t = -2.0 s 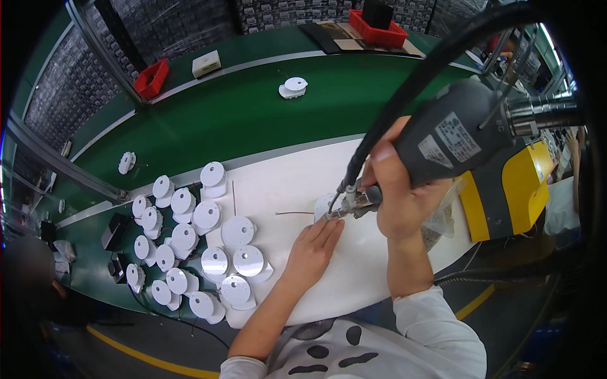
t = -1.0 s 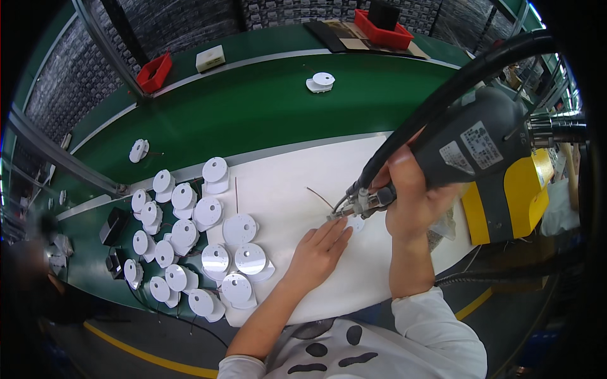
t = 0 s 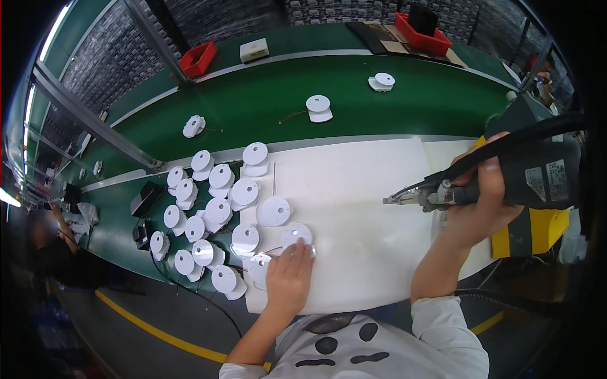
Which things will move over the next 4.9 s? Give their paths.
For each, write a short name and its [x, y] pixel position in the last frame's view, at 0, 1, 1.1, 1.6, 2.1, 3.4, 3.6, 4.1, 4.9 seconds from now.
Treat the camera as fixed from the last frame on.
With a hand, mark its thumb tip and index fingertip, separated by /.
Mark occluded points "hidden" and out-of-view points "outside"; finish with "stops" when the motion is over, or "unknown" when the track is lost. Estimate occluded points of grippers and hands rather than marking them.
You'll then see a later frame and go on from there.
gray electric screwdriver: [512, 178] [479, 153] [474, 151] [520, 184] [480, 166] [527, 196] [523, 186] [516, 185] [487, 168]
white plastic part with wire: [298, 239] [359, 207] [360, 207] [377, 214] [368, 209] [341, 147] [306, 89] stops
white plastic part with wire: [273, 212] [273, 212] [273, 212] [273, 212] [273, 212] [273, 212] [273, 212] [343, 213] [355, 211]
left hand: [314, 264]/[308, 247] [364, 239]/[368, 221] [364, 240]/[368, 222] [367, 246]/[377, 231] [362, 249]/[374, 229] [366, 206]/[362, 180] [332, 218]/[318, 187] [348, 234]/[350, 216] [363, 236]/[356, 228]
right hand: [486, 152]/[494, 129] [418, 153]/[441, 132] [410, 157]/[434, 134] [480, 153]/[487, 137] [425, 158]/[440, 137] [515, 178]/[518, 148] [503, 162]/[510, 142] [481, 161]/[487, 139] [429, 160]/[447, 142]

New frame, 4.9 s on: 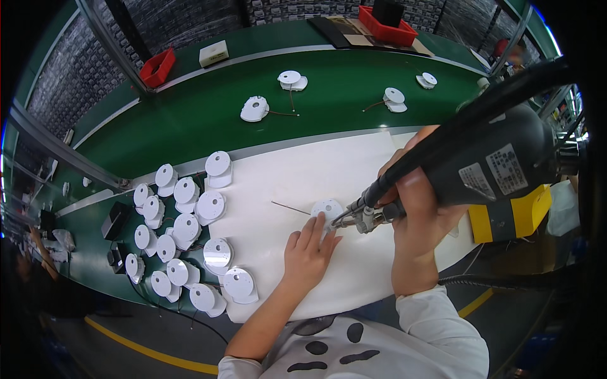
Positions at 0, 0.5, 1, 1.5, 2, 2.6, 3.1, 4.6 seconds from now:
gray electric screwdriver: [469, 166] [457, 160] [498, 179] [461, 162] [453, 160] [527, 183] [520, 167] [469, 150]
white plastic part with wire: [327, 214] [324, 213] [346, 225] [345, 227] [342, 227] [295, 130] [369, 107] [369, 107]
white plastic part with wire: [254, 109] [254, 109] [254, 109] [254, 109] [254, 109] [254, 109] [348, 102] [334, 213]
left hand: [338, 238]/[330, 231] [339, 238]/[330, 230] [346, 251]/[345, 236] [345, 250]/[349, 235] [344, 250]/[346, 235] [321, 154]/[309, 126] [326, 114]/[324, 115] [342, 241]/[343, 225]
right hand: [404, 162]/[422, 140] [394, 159]/[413, 131] [450, 155]/[458, 131] [400, 158]/[420, 135] [379, 165]/[403, 140] [507, 161]/[508, 137] [498, 146]/[502, 127] [406, 152]/[431, 128]

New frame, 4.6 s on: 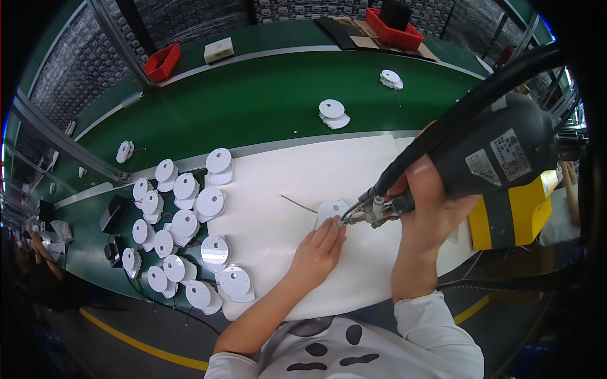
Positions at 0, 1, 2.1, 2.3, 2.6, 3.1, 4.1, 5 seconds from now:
gray electric screwdriver: [471, 153] [508, 183] [467, 163] [465, 160] [447, 152] [488, 173] [513, 187] [468, 161]
white plastic part with wire: [333, 213] [347, 222] [347, 222] [346, 222] [344, 225] [392, 116] stops
white plastic part with wire: [236, 283] [236, 283] [236, 283] [236, 283] [236, 283] [236, 283] [325, 168] [328, 206]
left hand: [341, 242]/[342, 226] [340, 250]/[348, 235] [338, 251]/[351, 233] [338, 251]/[352, 232] [335, 251]/[348, 233] [309, 270]/[290, 240] [327, 185]/[330, 170] [328, 241]/[337, 222]
right hand: [407, 153]/[434, 131] [469, 157]/[472, 137] [414, 151]/[426, 125] [412, 149]/[423, 123] [391, 151]/[415, 130] [476, 153]/[479, 125] [474, 158]/[478, 136] [406, 153]/[424, 130]

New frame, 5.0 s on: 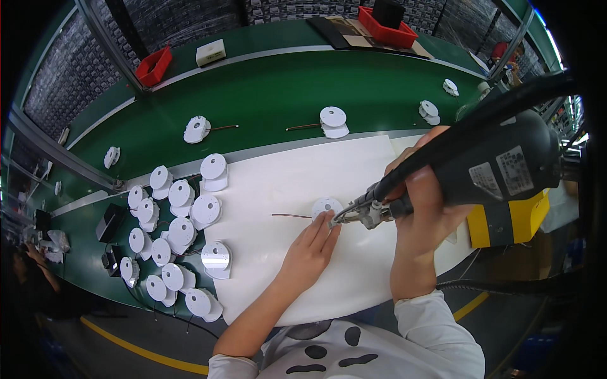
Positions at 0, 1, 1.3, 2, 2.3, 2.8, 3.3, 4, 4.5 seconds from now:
gray electric screwdriver: [471, 169] [486, 182] [471, 174] [464, 171] [479, 181] [531, 210] [517, 190] [480, 165] [455, 157]
white plastic part with wire: [327, 212] [346, 226] [344, 227] [337, 227] [345, 231] [387, 110] stops
white plastic part with wire: [196, 129] [196, 129] [196, 129] [196, 129] [196, 129] [261, 112] [341, 210] [342, 224] [337, 225]
left hand: [327, 245]/[335, 226] [339, 251]/[349, 238] [338, 252]/[351, 238] [331, 257]/[347, 237] [334, 247]/[347, 231] [265, 125]/[262, 117] [304, 205]/[299, 201] [339, 243]/[339, 229] [337, 243]/[338, 227]
right hand: [409, 161]/[427, 136] [434, 167]/[445, 141] [412, 166]/[425, 137] [400, 165]/[415, 138] [435, 168]/[448, 144] [510, 180]/[511, 158] [482, 172]/[491, 141] [411, 164]/[433, 138] [395, 162]/[412, 135]

